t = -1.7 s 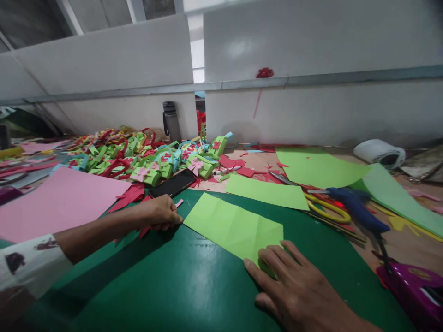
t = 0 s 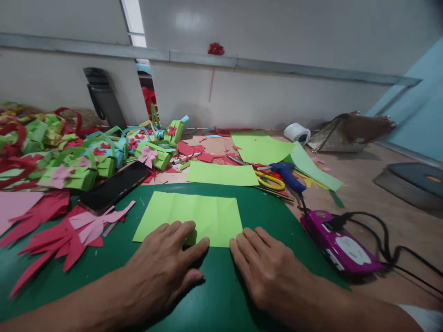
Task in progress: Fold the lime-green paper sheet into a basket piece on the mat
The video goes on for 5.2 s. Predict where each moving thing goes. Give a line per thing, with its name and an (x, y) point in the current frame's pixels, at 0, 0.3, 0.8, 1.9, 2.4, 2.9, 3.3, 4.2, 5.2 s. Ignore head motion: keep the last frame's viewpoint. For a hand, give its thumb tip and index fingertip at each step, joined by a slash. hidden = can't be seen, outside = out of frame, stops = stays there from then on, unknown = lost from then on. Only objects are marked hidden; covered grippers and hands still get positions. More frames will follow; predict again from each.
creased lime-green paper sheet: (192, 218) (189, 218) (191, 224) (185, 225) stops
left hand: (202, 270)/(210, 245) (200, 252)/(203, 243) (194, 249)/(198, 256) (193, 242)/(186, 262) (192, 238)/(184, 254) (188, 237)/(186, 254) (184, 235)/(182, 254) (186, 233)/(183, 253) (187, 253)/(216, 247)
right hand: (245, 256)/(232, 248) (241, 246)/(238, 245) (232, 249)/(233, 255) (228, 238)/(234, 250) (229, 233)/(236, 246) (229, 233)/(237, 247) (230, 234)/(241, 246) (242, 232)/(252, 246) (238, 250)/(217, 244)

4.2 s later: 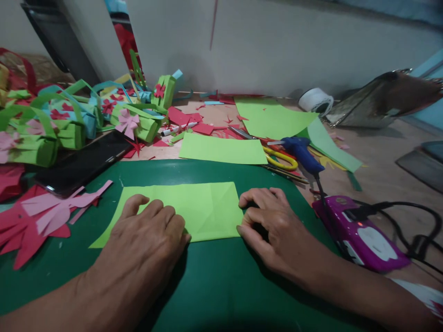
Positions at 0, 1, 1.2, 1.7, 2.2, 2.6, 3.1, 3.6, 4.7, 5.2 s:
creased lime-green paper sheet: (174, 210) (177, 210) (177, 210) (177, 211) (179, 210) (179, 213) (178, 212) (183, 213) (213, 223) (208, 218)
left hand: (177, 223)/(173, 242) (177, 244)/(213, 238) (180, 245)/(212, 240) (178, 242)/(213, 241) (180, 240)/(211, 241) (181, 241)/(188, 248) (183, 242)/(183, 251) (185, 242)/(191, 250) (158, 242)/(145, 263) (150, 237)/(140, 256)
right hand: (246, 219)/(259, 237) (242, 243)/(215, 234) (238, 245)/(213, 238) (263, 247)/(236, 238) (287, 245)/(248, 236) (227, 255)/(207, 244) (234, 256)/(212, 243) (303, 243)/(262, 231) (223, 239)/(232, 253) (219, 230)/(227, 245)

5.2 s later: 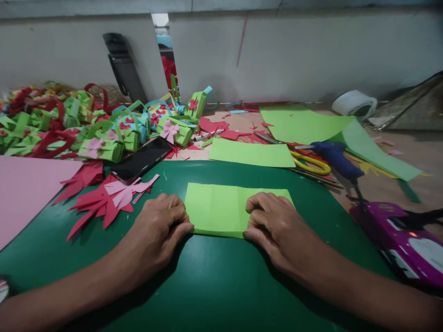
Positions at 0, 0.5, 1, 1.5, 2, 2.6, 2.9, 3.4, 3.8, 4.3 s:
left hand: (190, 219)/(182, 234) (189, 219)/(181, 233) (189, 219)/(182, 231) (199, 230)/(238, 236) (181, 235)/(209, 234) (240, 267)/(238, 254) (244, 289)/(240, 260) (240, 274)/(238, 253) (194, 252)/(203, 242) (198, 253)/(214, 241)
right hand: (247, 223)/(255, 237) (247, 222)/(255, 237) (247, 224)/(255, 237) (247, 226)/(256, 234) (247, 227)/(255, 235) (245, 230)/(254, 235) (259, 227)/(263, 238) (260, 227)/(263, 238) (260, 226)/(263, 237) (252, 224)/(255, 234)

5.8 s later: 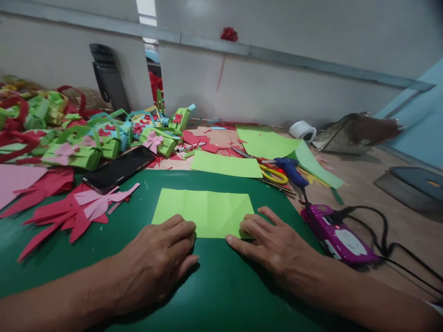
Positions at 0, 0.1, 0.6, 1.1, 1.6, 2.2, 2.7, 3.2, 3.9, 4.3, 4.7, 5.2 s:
creased lime-green paper sheet: (206, 213) (205, 213) (204, 213) (203, 213) (203, 211) (200, 210) (199, 202) stops
left hand: (196, 255)/(192, 261) (197, 256)/(194, 258) (218, 273)/(223, 241) (197, 246)/(197, 253) (190, 247)/(189, 260) (197, 255)/(200, 245) (207, 250)/(213, 229) (201, 235)/(201, 231) (199, 233)/(203, 229) (200, 234)/(201, 231) (199, 234)/(202, 232) (198, 233)/(204, 228)
right hand: (250, 251)/(227, 240) (263, 250)/(236, 241) (261, 235)/(257, 243) (234, 243)/(237, 249) (209, 244)/(214, 248) (244, 233)/(241, 240) (236, 213)/(237, 222) (219, 225)/(218, 232) (261, 219)/(254, 223) (264, 220)/(256, 223) (229, 225)/(224, 231) (261, 224)/(252, 228)

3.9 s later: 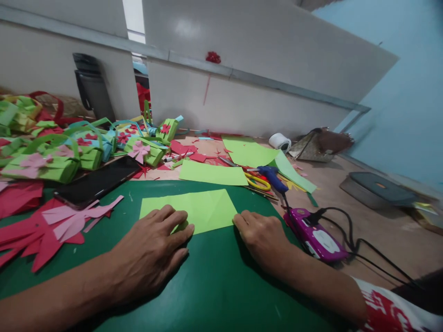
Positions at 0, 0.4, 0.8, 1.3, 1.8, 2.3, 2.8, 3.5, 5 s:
creased lime-green paper sheet: (190, 211) (191, 211) (191, 211) (189, 211) (200, 213) (201, 214) (200, 214) (202, 213) (203, 204)
left hand: (188, 245)/(192, 240) (189, 245)/(190, 243) (188, 246)/(191, 244) (187, 244)/(193, 239) (188, 248)/(201, 239) (194, 262)/(209, 241) (192, 262)/(209, 239) (203, 273)/(203, 242) (198, 235)/(196, 236)
right hand: (248, 225)/(242, 229) (251, 225)/(244, 229) (218, 233)/(214, 241) (248, 230)/(240, 235) (240, 235)/(228, 234) (232, 249)/(215, 239) (268, 246)/(247, 238) (227, 248)/(215, 238) (221, 238)/(219, 244)

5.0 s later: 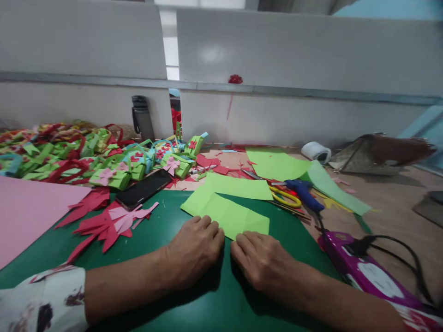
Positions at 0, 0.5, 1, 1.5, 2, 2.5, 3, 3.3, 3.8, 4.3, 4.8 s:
creased lime-green paper sheet: (224, 217) (223, 218) (206, 216) (205, 216) (209, 220) (205, 219) stops
left hand: (218, 246)/(216, 246) (215, 240)/(214, 241) (221, 241)/(221, 245) (224, 262)/(223, 252) (226, 280)/(225, 263) (225, 291)/(225, 267) (222, 292)/(227, 263) (223, 280)/(224, 262) (223, 289)/(228, 268) (223, 299)/(226, 266) (223, 301)/(225, 262)
right hand: (240, 252)/(238, 259) (261, 259)/(252, 259) (243, 261)/(244, 256) (242, 248)/(242, 255) (235, 256)/(234, 266) (229, 246)/(242, 264) (230, 254)/(231, 263) (230, 243)/(241, 256) (232, 240)/(240, 250) stops

